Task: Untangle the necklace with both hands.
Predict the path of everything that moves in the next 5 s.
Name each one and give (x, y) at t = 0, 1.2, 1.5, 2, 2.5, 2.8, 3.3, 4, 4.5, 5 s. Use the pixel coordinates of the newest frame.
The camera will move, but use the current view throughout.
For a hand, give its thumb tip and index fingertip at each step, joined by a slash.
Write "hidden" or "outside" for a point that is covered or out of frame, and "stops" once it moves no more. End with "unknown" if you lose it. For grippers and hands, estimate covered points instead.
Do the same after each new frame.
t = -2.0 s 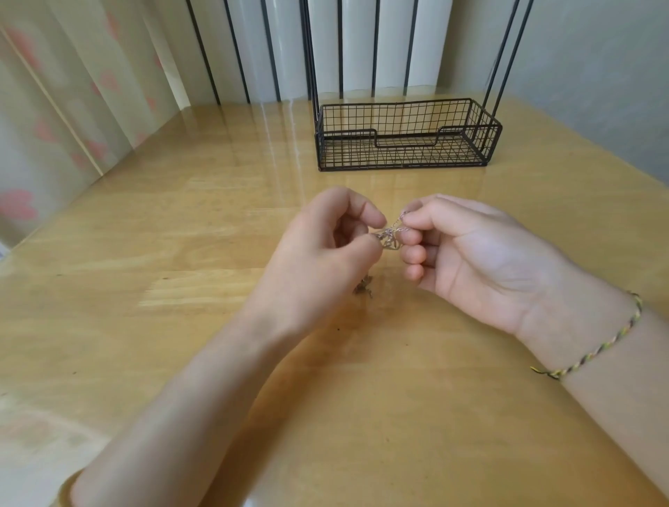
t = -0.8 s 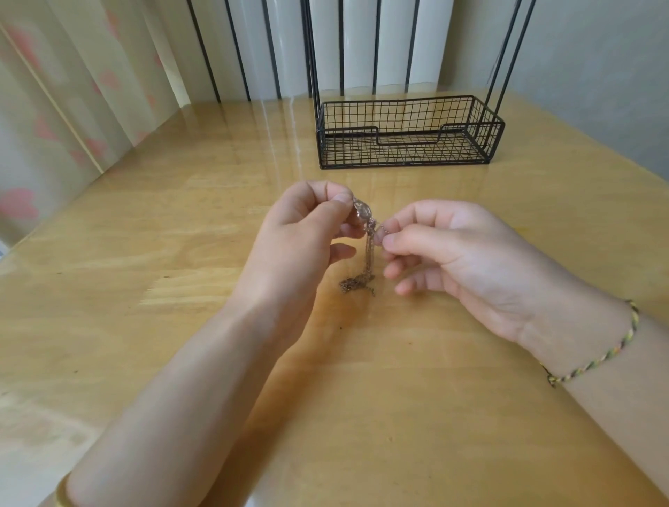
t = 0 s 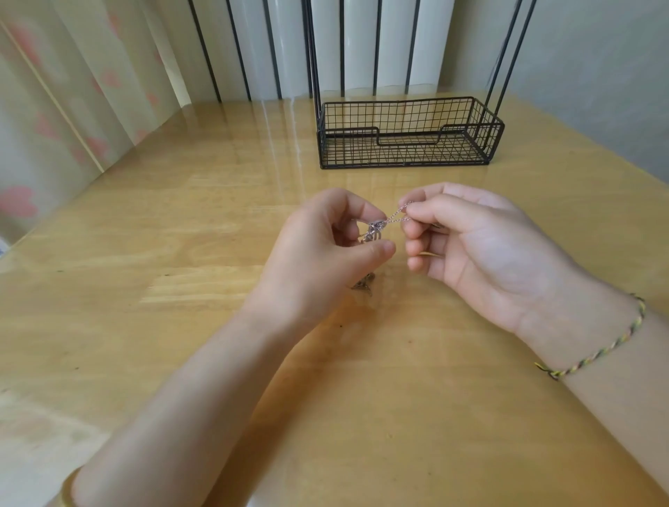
tangled silver necklace: (375, 232) (390, 232) (398, 225) (380, 244) (367, 243) (377, 245) (376, 243) (373, 242) (382, 239) (381, 247)
left hand: (393, 245)/(390, 221) (339, 221)/(363, 198) (344, 224)/(366, 200) (372, 212)/(380, 220) (376, 210)/(375, 219) (356, 204)/(364, 214) (366, 214)/(372, 220) (370, 215)/(384, 233) (384, 237)/(388, 249) (362, 224)/(379, 242)
right hand: (401, 212)/(399, 205) (427, 218)/(409, 209) (437, 209)/(423, 192) (405, 220)/(404, 196) (386, 230)/(380, 219) (381, 235)/(376, 224) (394, 215)/(383, 218) (398, 208)/(389, 208) (404, 203)/(410, 187) (404, 232)/(401, 218)

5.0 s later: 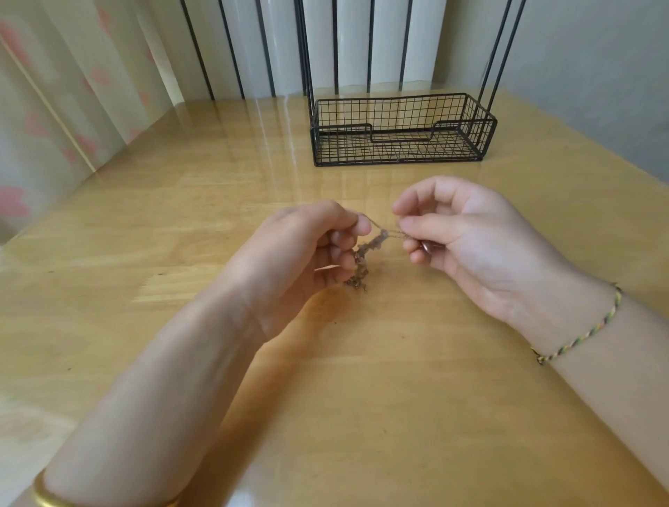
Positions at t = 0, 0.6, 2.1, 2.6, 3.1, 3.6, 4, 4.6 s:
tangled silver necklace: (374, 243) (365, 241) (383, 222) (377, 245) (392, 244) (371, 255) (360, 246) (370, 233)
left hand: (355, 220)/(372, 237) (354, 218)/(370, 224) (339, 235)/(343, 222) (329, 225)/(338, 217) (344, 231)/(365, 241) (338, 211)/(353, 234) (349, 215)/(359, 234) (345, 242)/(360, 236)
right hand: (398, 228)/(393, 213) (377, 256)/(358, 232) (395, 196)/(399, 189) (391, 240)/(370, 227) (451, 150)/(427, 143) (431, 230)/(402, 227) (347, 255)/(347, 222) (380, 217)/(373, 223)

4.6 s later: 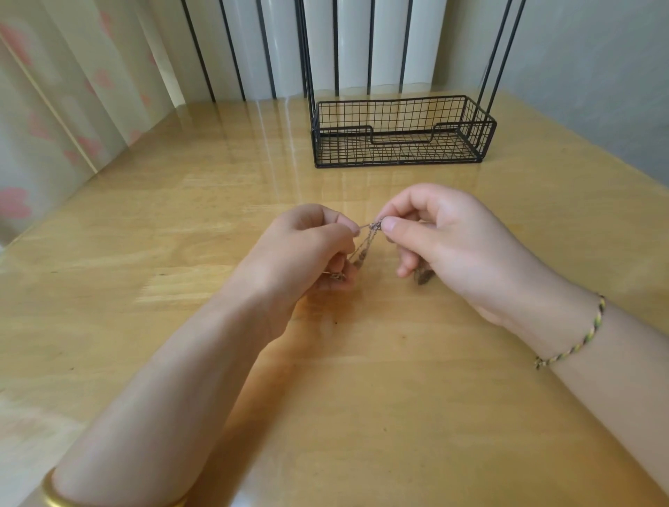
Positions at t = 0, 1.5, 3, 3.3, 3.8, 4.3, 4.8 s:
tangled silver necklace: (371, 234) (370, 226) (370, 232) (364, 242) (382, 245) (403, 228) (367, 234)
left hand: (346, 243)/(361, 237) (359, 234)/(370, 217) (356, 224)/(373, 231) (364, 222)/(374, 230) (345, 238)/(369, 237) (374, 262)/(393, 264) (357, 244)/(362, 241)
right hand: (380, 218)/(374, 224) (372, 220)/(368, 214) (368, 226)/(366, 236) (359, 232)/(356, 239) (386, 210)/(383, 214) (403, 196)/(399, 188) (374, 227)/(375, 232)

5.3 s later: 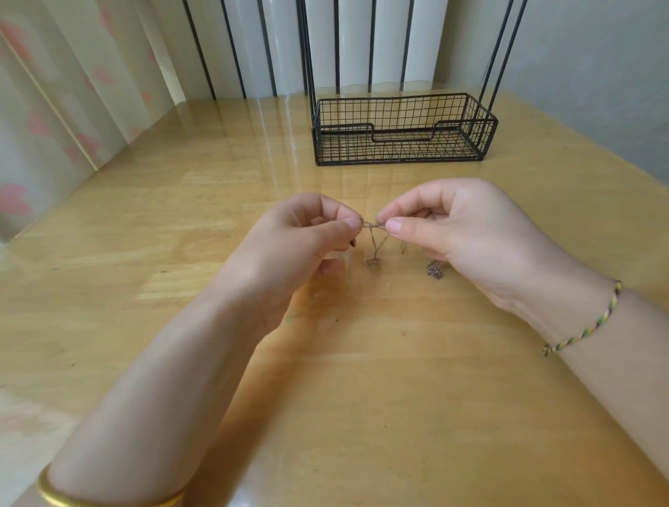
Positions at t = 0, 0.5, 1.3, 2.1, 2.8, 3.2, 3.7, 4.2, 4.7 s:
tangled silver necklace: (374, 230) (382, 226) (373, 236) (385, 230) (374, 237) (381, 232) (387, 228) (380, 233) (372, 248)
left hand: (362, 222)/(363, 226) (364, 223)/(368, 234) (348, 221)/(348, 228) (359, 237)/(388, 245) (349, 243)/(368, 233) (357, 238)/(376, 232) (368, 228)/(385, 228) (365, 215)/(377, 220) (338, 225)/(368, 214)
right hand: (379, 223)/(372, 220) (383, 212)/(385, 213) (392, 227)/(374, 234) (406, 201)/(410, 197) (385, 229)/(370, 219) (377, 206)/(374, 220) (397, 203)/(380, 214) (377, 202)/(365, 219) (402, 187)/(390, 188)

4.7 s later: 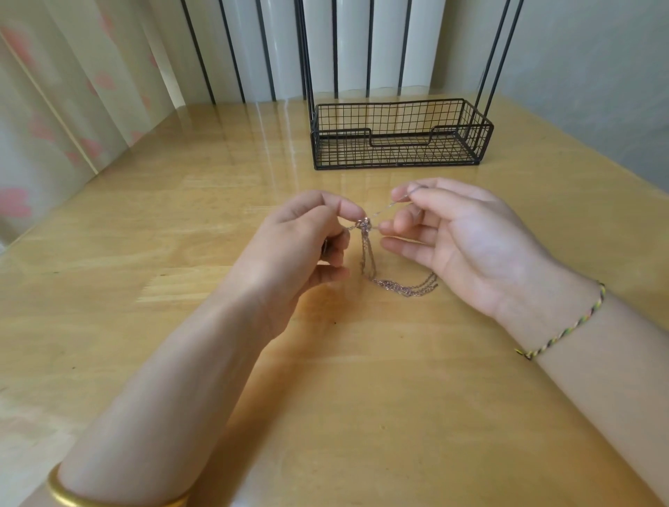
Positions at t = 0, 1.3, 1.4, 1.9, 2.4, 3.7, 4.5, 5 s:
tangled silver necklace: (370, 251) (370, 221) (374, 220) (371, 224) (371, 221) (363, 229) (357, 236) (369, 227)
left hand: (336, 228)/(366, 218) (360, 219)/(353, 234) (358, 232)/(354, 234) (334, 227)/(350, 226) (304, 228)/(330, 214) (345, 209)/(354, 218) (343, 200)/(345, 220) (354, 201)/(365, 228)
right hand: (400, 191)/(388, 192) (376, 222)/(375, 228) (385, 216)/(381, 218) (380, 217)/(378, 225) (389, 204)/(384, 235) (373, 208)/(375, 215) (373, 211)/(371, 217) (388, 197)/(386, 204)

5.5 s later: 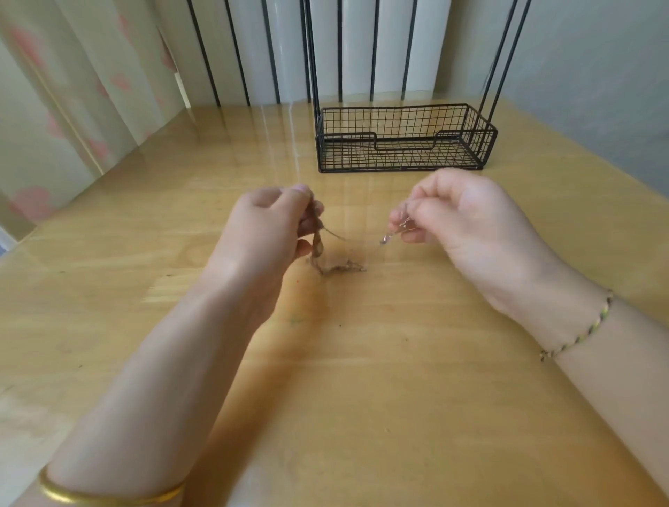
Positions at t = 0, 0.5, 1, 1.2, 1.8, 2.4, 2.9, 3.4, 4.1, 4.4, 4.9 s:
tangled silver necklace: (319, 246) (348, 227) (351, 216) (350, 203) (336, 219) (360, 228) (374, 229) (372, 219) (359, 188) (317, 205) (338, 193)
left hand: (304, 188)/(313, 205) (309, 189)/(327, 208) (305, 180)/(318, 203) (281, 170)/(300, 188) (298, 188)/(308, 201) (339, 186)/(344, 201) (378, 220)/(373, 221) (347, 226)/(339, 233) (321, 197)/(319, 197) (274, 202)/(274, 195) (291, 188)/(289, 192)
right hand: (407, 205)/(403, 214) (408, 197)/(407, 198) (414, 198)/(415, 206) (438, 197)/(434, 204) (426, 196)/(428, 202) (359, 219)/(364, 220) (378, 211)/(380, 216) (402, 196)/(403, 201) (438, 182)/(437, 180) (416, 212)/(423, 218) (408, 215)/(411, 231)

